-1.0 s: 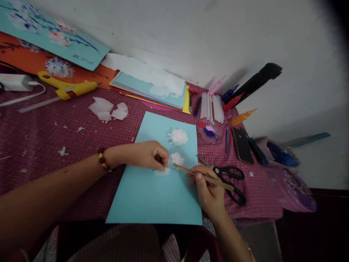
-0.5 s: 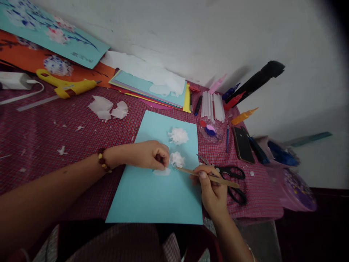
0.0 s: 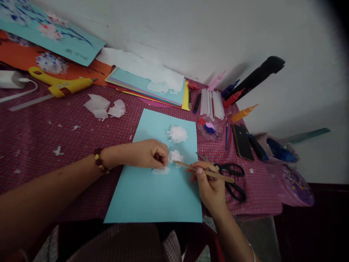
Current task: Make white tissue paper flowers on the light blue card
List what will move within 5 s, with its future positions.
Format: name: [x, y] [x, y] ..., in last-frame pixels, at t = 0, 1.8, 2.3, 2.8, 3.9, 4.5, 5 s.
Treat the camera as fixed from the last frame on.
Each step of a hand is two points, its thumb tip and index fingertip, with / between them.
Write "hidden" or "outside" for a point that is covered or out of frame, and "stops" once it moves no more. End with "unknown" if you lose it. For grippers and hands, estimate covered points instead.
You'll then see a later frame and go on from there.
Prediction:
wooden stick: [204, 171] [217, 176] [216, 176] [215, 176] [219, 177] [174, 177] [174, 175]
white tissue piece: hidden hidden hidden [129, 115] [143, 160] [142, 156] [130, 144]
white tissue piece: hidden hidden hidden [128, 117] [143, 163] [142, 160] [145, 175]
left hand: [165, 168]/[162, 172] [96, 89]/[102, 104] [109, 108]/[109, 114] [129, 118]/[123, 124] [139, 156]/[139, 157] [138, 154]/[149, 148] [126, 142]/[134, 140]
right hand: [197, 168]/[192, 169] [213, 171]/[206, 172] unknown

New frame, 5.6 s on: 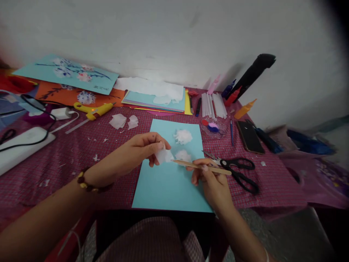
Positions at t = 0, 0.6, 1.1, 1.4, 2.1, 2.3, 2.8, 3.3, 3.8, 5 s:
wooden stick: [202, 167] [212, 189] [214, 175] [212, 172] [210, 176] [209, 178] [207, 177] [216, 173] [213, 174] [213, 164]
white tissue piece: [162, 154] [161, 164] [159, 154] [182, 153] [174, 152] [174, 152] [177, 158] [176, 189] [173, 167] [184, 155]
left hand: [165, 144]/[168, 150] [168, 160]/[162, 162] [164, 150]/[161, 154] [184, 147]/[180, 150] [177, 146]/[175, 148] [178, 147]/[175, 149] [179, 153]/[176, 155] [176, 186]/[175, 186] [172, 164]/[170, 165] [179, 157]/[180, 161]
right hand: [201, 165]/[195, 164] [208, 185]/[198, 183] [211, 172]/[204, 173] [208, 171]/[201, 170] [206, 175]/[199, 174] [203, 177]/[196, 175] [203, 178]/[196, 172] [212, 170]/[206, 168] [209, 171]/[201, 173] [212, 162]/[205, 160]

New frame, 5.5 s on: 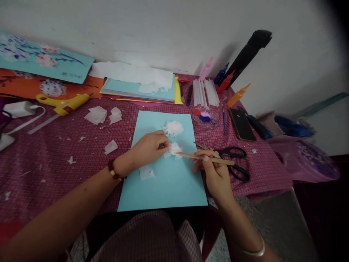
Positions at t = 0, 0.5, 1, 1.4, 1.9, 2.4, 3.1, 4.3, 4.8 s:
wooden stick: [204, 158] [203, 157] [203, 157] [204, 158] [207, 159] [199, 169] [196, 170] [202, 166] [202, 161]
white tissue piece: [172, 148] [174, 150] [173, 152] [171, 165] [175, 153] [175, 151] [171, 150] hidden hidden
left hand: [166, 147]/[167, 150] [171, 155]/[167, 157] [172, 152]/[170, 154] [170, 160]/[168, 161] [171, 152]/[171, 154] [169, 151]/[172, 153] [165, 144]/[167, 146] [169, 151]/[172, 153] [139, 184]/[143, 181]
right hand: [204, 156]/[196, 156] [202, 155]/[195, 155] [201, 155]/[194, 154] [201, 155]/[194, 154] [207, 157]/[198, 156] [197, 168]/[188, 165] [194, 170]/[185, 170] [201, 164]/[192, 163] [201, 159]/[193, 158]

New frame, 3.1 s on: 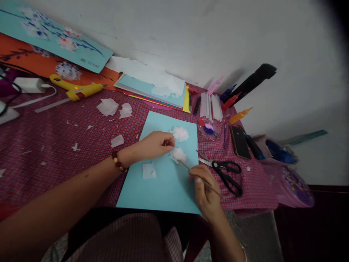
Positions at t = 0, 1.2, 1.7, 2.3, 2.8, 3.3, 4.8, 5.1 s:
wooden stick: [198, 177] [205, 174] [205, 170] [204, 168] [206, 168] [207, 170] [203, 176] [204, 176]
white tissue piece: [149, 170] [149, 170] [150, 174] [175, 166] [172, 165] [176, 160] [178, 158] hidden
left hand: [171, 147]/[173, 150] [173, 155]/[175, 157] [141, 181]/[144, 180] [170, 164]/[170, 168] [169, 164]/[167, 167] [172, 156]/[171, 158] [174, 164]/[176, 158] [174, 160]/[177, 163]
right hand: [196, 177]/[188, 175] [204, 172]/[196, 170] [204, 167]/[197, 165] [204, 166]/[196, 164] [206, 167]/[197, 165] [206, 168]/[198, 165] [200, 174]/[192, 172] [200, 173]/[193, 171]

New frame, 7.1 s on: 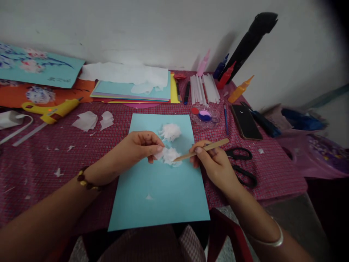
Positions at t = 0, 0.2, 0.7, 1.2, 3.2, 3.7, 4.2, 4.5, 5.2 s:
wooden stick: [201, 150] [200, 149] [201, 149] [215, 156] [220, 158] [215, 157] [208, 156] [203, 155] [203, 184]
white tissue piece: [161, 154] [169, 153] [177, 159] [177, 156] hidden hidden hidden hidden hidden
white tissue piece: hidden hidden hidden hidden [95, 118] [97, 114] [115, 145] [186, 171] [154, 148]
left hand: [163, 150]/[162, 151] [165, 157]/[164, 159] [174, 164]/[172, 166] [172, 157]/[170, 161] [147, 158]/[156, 154] [100, 125]/[105, 129] [122, 149]/[122, 150] [177, 169]/[177, 171] [157, 144]/[156, 146]
right hand: [196, 147]/[192, 152] [194, 146]/[191, 150] [196, 145]/[192, 151] [210, 151]/[204, 157] [223, 157]/[218, 157] unknown

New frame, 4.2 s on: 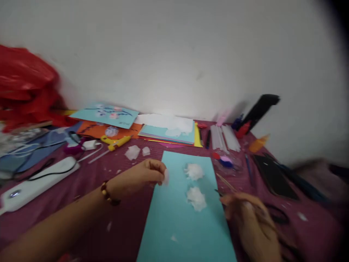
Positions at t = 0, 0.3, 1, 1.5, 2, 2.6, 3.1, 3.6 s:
wooden stick: [232, 202] [228, 199] [230, 234] [229, 219] [240, 222] [230, 215] [239, 225] [229, 229]
white tissue piece: [165, 176] [215, 208] [184, 184] [181, 202] [189, 206] [194, 208] [197, 202] [198, 197]
left hand: [163, 180]/[162, 181] [204, 208]/[204, 211] [185, 181]/[183, 182] [180, 202]/[183, 206] [189, 206]/[191, 205] [192, 210]/[192, 214] [193, 199]/[194, 201] [193, 196]/[193, 199]

